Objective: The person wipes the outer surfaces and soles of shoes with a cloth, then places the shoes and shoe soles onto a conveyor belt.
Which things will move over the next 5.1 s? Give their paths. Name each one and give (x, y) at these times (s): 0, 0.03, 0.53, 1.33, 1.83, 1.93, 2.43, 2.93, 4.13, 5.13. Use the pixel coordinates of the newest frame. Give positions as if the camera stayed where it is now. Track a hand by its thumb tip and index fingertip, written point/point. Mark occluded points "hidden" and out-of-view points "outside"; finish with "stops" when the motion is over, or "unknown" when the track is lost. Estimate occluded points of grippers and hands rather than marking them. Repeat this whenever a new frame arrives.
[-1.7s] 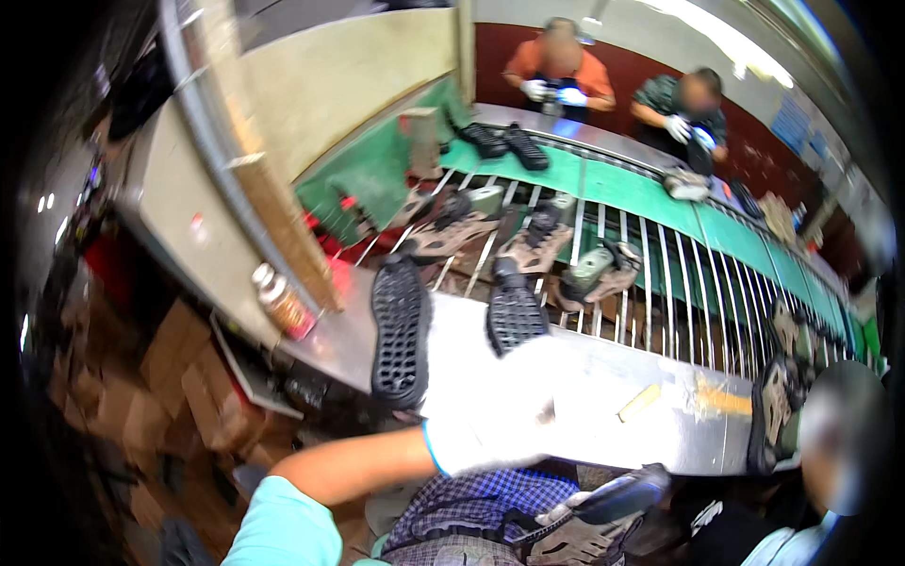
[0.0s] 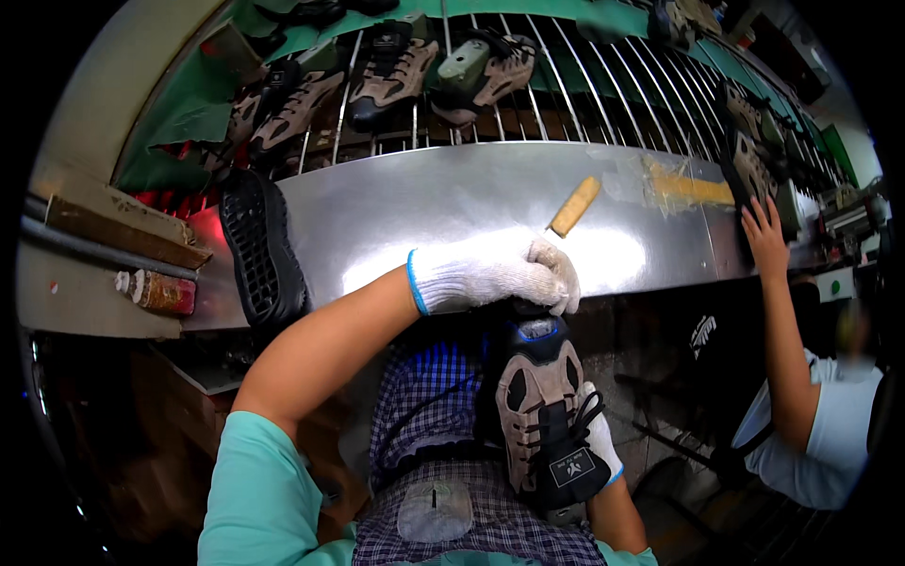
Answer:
brown and black shoe upper on a last: (546, 417) (544, 419) (544, 426) (530, 421) (519, 414) (515, 417) (510, 428) (516, 419) (581, 432) (573, 432)
black rubber sole: (516, 314) (519, 317) (511, 346) (537, 291) (532, 302) (521, 305) (542, 331) (512, 309) (544, 383) (518, 404)
left hand: (567, 301)/(548, 312) (570, 306)/(548, 314) (567, 333)/(550, 325) (553, 335)/(561, 297) (496, 343)/(505, 307) (489, 356)/(511, 304) (487, 374)/(480, 355) (501, 353)/(525, 274) (555, 345)/(622, 324) (574, 335)/(622, 312)
right hand: (572, 389)/(549, 384) (571, 389)/(547, 384) (576, 384)/(534, 383) (559, 395)/(537, 389) (538, 401)/(517, 396) (537, 396)/(514, 395) (528, 408)/(510, 399) (535, 410)/(520, 400) (582, 430)/(550, 408) (570, 423)/(542, 403)

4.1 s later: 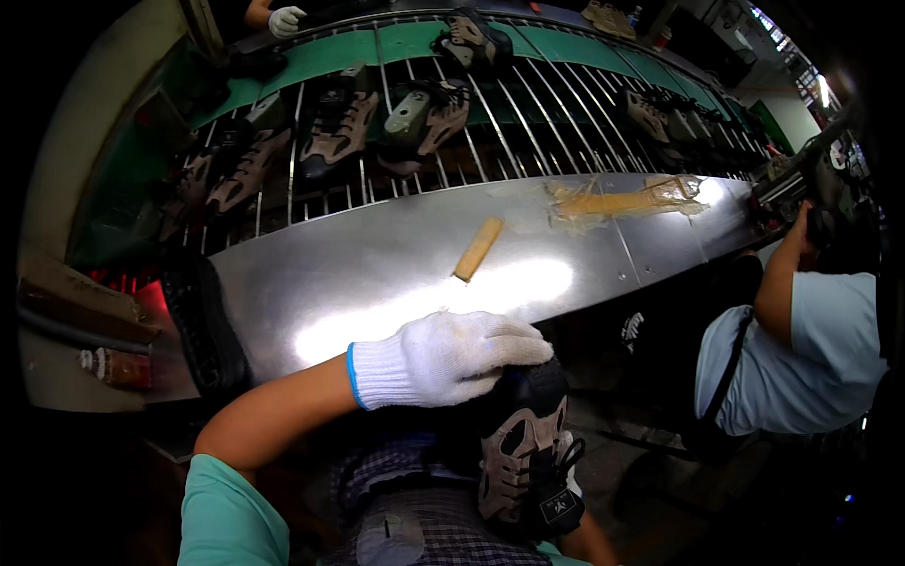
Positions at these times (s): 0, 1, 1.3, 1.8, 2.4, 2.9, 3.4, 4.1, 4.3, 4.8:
brown and black shoe upper on a last: (526, 450) (518, 451) (527, 464) (522, 468) (519, 472) (360, 414) (327, 439) (325, 452) (330, 450) (314, 449)
black rubber sole: (481, 413) (467, 435) (475, 463) (496, 414) (491, 421) (374, 334) (368, 409) (368, 423) (395, 455) (335, 385)
left hand: (483, 378)/(542, 351) (499, 367)/(540, 339) (505, 396)/(559, 358) (481, 437)/(512, 359) (478, 486)/(468, 376) (316, 378)/(313, 281) (306, 397)/(314, 316) (306, 377)/(308, 337) (320, 343)/(316, 342) (290, 317)/(301, 331)
right hand: (529, 447)/(498, 432) (516, 442)/(489, 428) (519, 455)/(491, 439) (512, 453)/(487, 436) (507, 454)/(483, 435) (398, 418)/(405, 376) (375, 400)/(346, 356) (381, 435)/(359, 362) (366, 385)/(346, 333) (360, 444)/(330, 378)

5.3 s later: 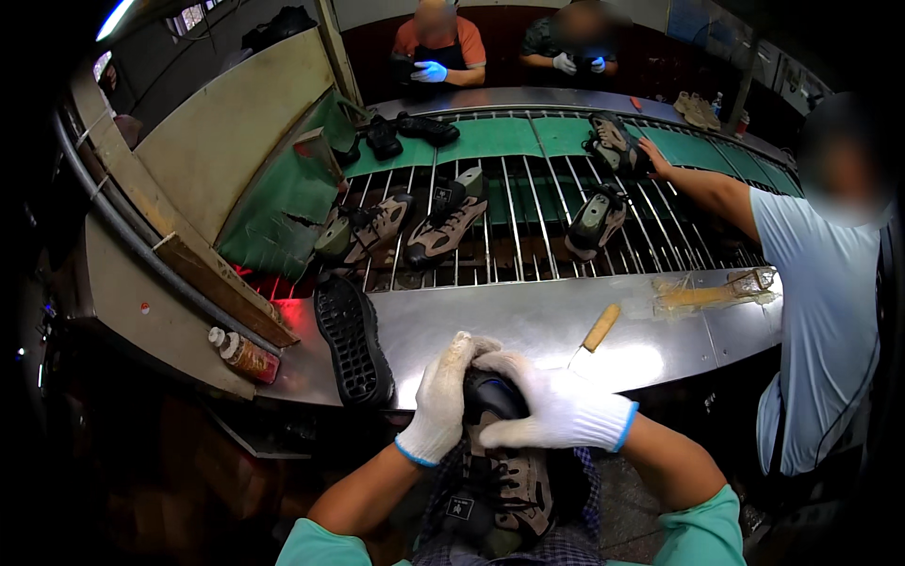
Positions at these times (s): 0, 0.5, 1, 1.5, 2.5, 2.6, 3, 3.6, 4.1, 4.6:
brown and black shoe upper on a last: (506, 470) (478, 479) (544, 483) (504, 449) (554, 434) (556, 435) (560, 442) (489, 473) (503, 481) (466, 427)
black rubber sole: (563, 474) (538, 445) (579, 486) (568, 490) (572, 477) (570, 477) (567, 481) (496, 521) (504, 526) (538, 433)
left hand: (456, 335)/(494, 347) (426, 419)/(464, 409) (545, 479)/(543, 419) (520, 394)/(518, 400) (557, 509)/(539, 468) (555, 508)/(536, 467) (546, 516)/(525, 466) (480, 429)/(493, 416) (504, 435)/(504, 462) (379, 536)/(420, 487)
right hand: (491, 431)/(486, 362) (622, 472)/(576, 410) (538, 438)/(542, 383) (602, 503)/(589, 499) (577, 512)/(594, 445) (576, 510)/(594, 445) (572, 517)/(598, 448) (504, 541)/(511, 474) (506, 547)/(509, 484) (543, 524)/(559, 419)

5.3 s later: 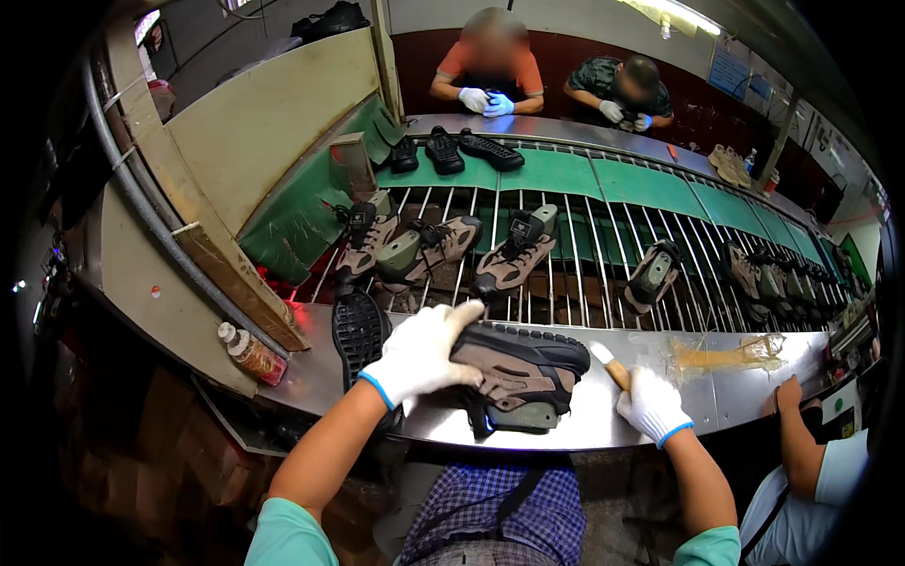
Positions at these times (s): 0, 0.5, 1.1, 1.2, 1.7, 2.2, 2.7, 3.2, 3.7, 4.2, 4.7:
brown and black shoe upper on a last: (516, 386) (516, 376) (508, 392) (506, 360) (492, 332) (438, 329) (433, 368) (450, 384) (492, 332) (461, 362) (439, 425)
black rubber sole: (523, 344) (503, 341) (508, 348) (500, 310) (452, 278) (402, 291) (400, 318) (430, 337) (475, 270) (426, 307) (416, 388)
wooden-handled knife: (612, 366) (486, 405) (574, 397) (588, 364) (562, 310) (478, 366) (407, 436) (440, 467) (551, 348) (468, 435) (419, 482)
left hand: (475, 379)/(472, 309) (476, 406)/(473, 336) (467, 411)/(471, 337) (466, 398)/(458, 315) (460, 289)/(474, 236) (418, 305)/(413, 271) (375, 315)/(375, 293) (429, 338)/(426, 307) (471, 243)/(486, 231) (438, 327)/(426, 279) (386, 435)/(359, 396)
right hand: (631, 393)/(631, 372) (496, 410)/(481, 409) (544, 400)/(548, 402) (553, 374)/(559, 366) (533, 342)/(546, 291) (475, 385)/(490, 340) (420, 453)/(420, 381) (440, 463)/(446, 406) (517, 356)/(550, 313) (475, 437)/(494, 374) (432, 497)/(426, 462)

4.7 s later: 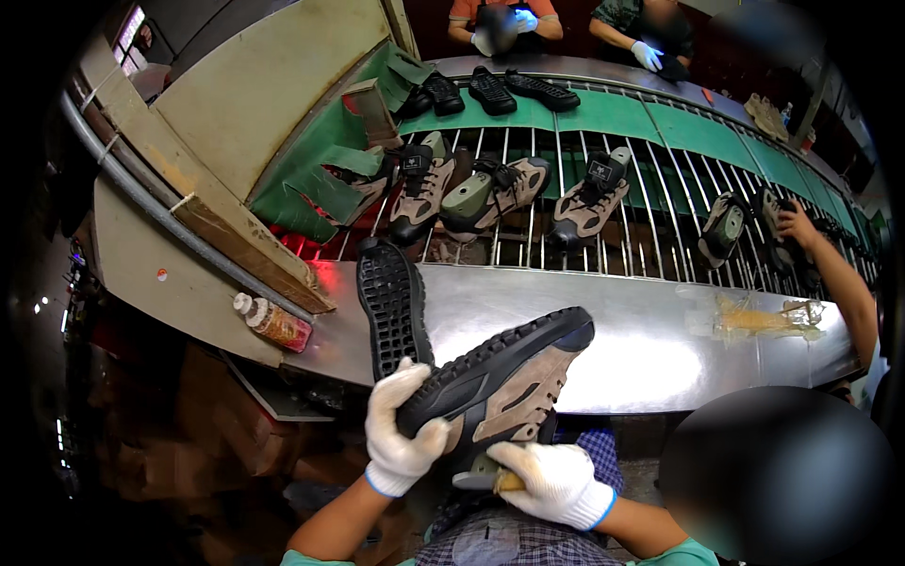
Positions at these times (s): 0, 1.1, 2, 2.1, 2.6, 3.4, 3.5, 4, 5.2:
brown and black shoe upper on a last: (512, 403) (563, 368) (562, 356) (561, 357) (566, 347) (549, 344) (543, 345) (702, 213) (659, 201)
black rubber sole: (488, 362) (597, 301) (568, 304) (572, 305) (581, 298) (545, 305) (536, 307) (674, 197) (675, 219)
brown and black shoe upper on a last: (723, 229) (723, 229) (723, 229) (723, 229) (723, 229) (723, 229) (723, 229) (723, 229) (764, 311)
wooden-handled knife: (495, 481) (587, 340) (603, 346) (592, 353) (610, 334) (675, 326) stops
left hand: (451, 421)/(417, 374) (562, 362)/(555, 294) (524, 384)/(520, 296) (520, 387)/(515, 299) (548, 369)/(537, 283) (509, 386)/(497, 349) (483, 397)/(452, 365) (651, 284)/(649, 220) (408, 297)/(391, 264)
right hand: (500, 485)/(495, 447) (597, 347)/(618, 340) (604, 365)/(624, 360) (602, 367)/(620, 362) (609, 357)/(633, 348) (644, 341)/(662, 292) (616, 320)/(618, 269) (674, 255)/(681, 255) (754, 370)/(728, 333)

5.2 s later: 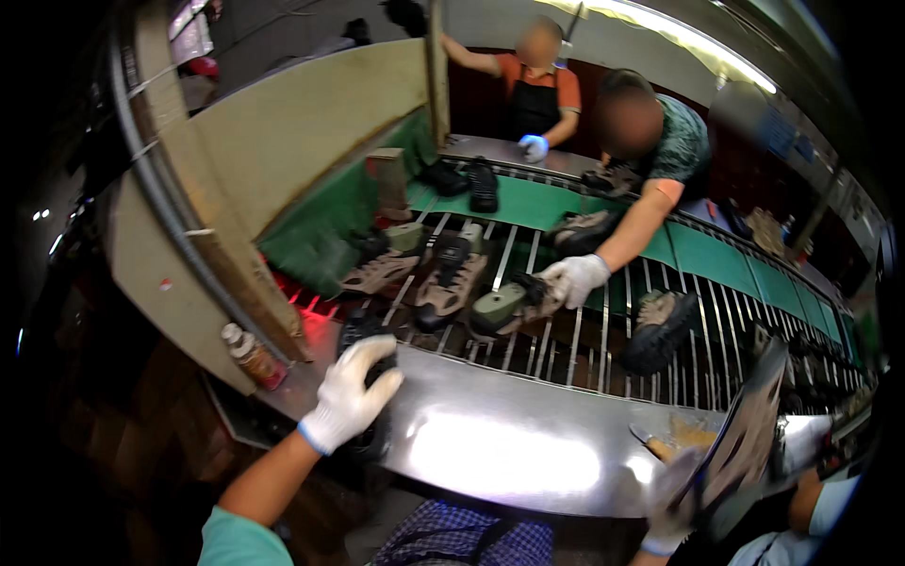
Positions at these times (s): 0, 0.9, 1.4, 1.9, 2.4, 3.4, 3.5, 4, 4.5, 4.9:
black rubber sole: (368, 385) (408, 487) (498, 503) (475, 522) (476, 521) (489, 498) (483, 500) (495, 514) (481, 539) (475, 541)
brown and black shoe upper on a last: (738, 439) (562, 547) outside outside outside outside outside outside outside outside
left hand: (397, 382)/(386, 345) (446, 460)/(454, 447) (538, 490)/(527, 497) (530, 516)/(518, 515) (531, 515)/(519, 513) (457, 515)/(464, 503) (445, 514)/(453, 504) (433, 535)/(475, 520) (513, 516)/(538, 505) (523, 526)/(545, 527)
right hand: (719, 492)/(699, 458) (569, 558)/(551, 551) (514, 562)/(472, 553) (516, 560)/(469, 559) (510, 564)/(470, 556) outside/(466, 551) outside/(462, 552) outside/(470, 556) outside/(481, 565) outside

